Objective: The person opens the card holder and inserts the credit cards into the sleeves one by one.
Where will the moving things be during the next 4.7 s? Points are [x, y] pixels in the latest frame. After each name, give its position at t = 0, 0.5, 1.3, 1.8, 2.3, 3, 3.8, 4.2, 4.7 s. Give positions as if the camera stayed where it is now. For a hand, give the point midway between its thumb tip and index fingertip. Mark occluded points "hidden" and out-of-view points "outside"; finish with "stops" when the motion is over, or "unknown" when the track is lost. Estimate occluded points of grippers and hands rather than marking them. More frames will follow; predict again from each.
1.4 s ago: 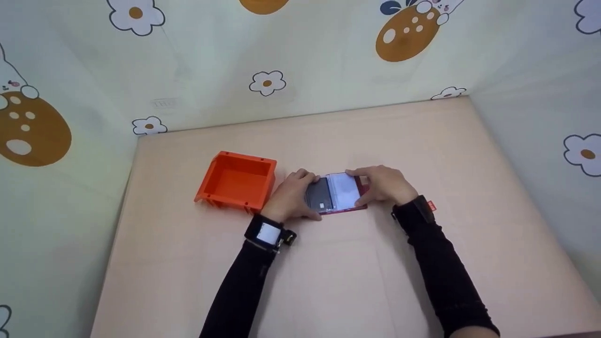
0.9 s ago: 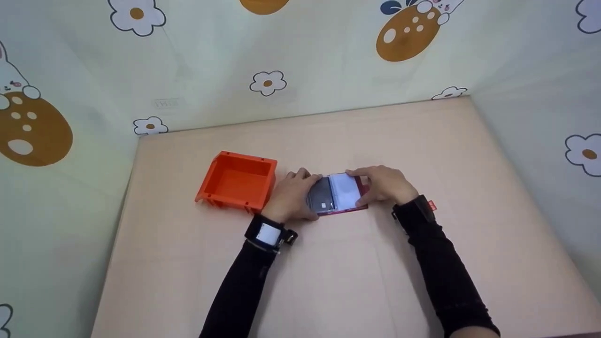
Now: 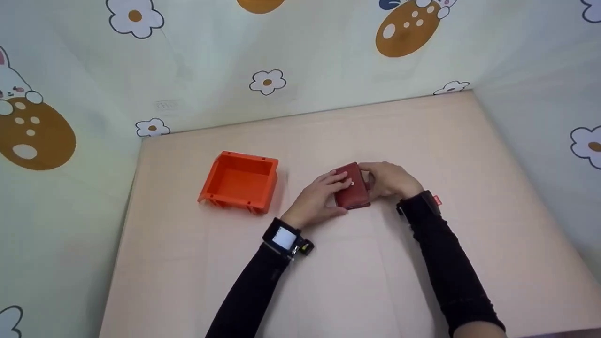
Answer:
right hand: [354, 191] [358, 189] [373, 183] [370, 179] [355, 183] [344, 186] [346, 184] [352, 183] [354, 183]

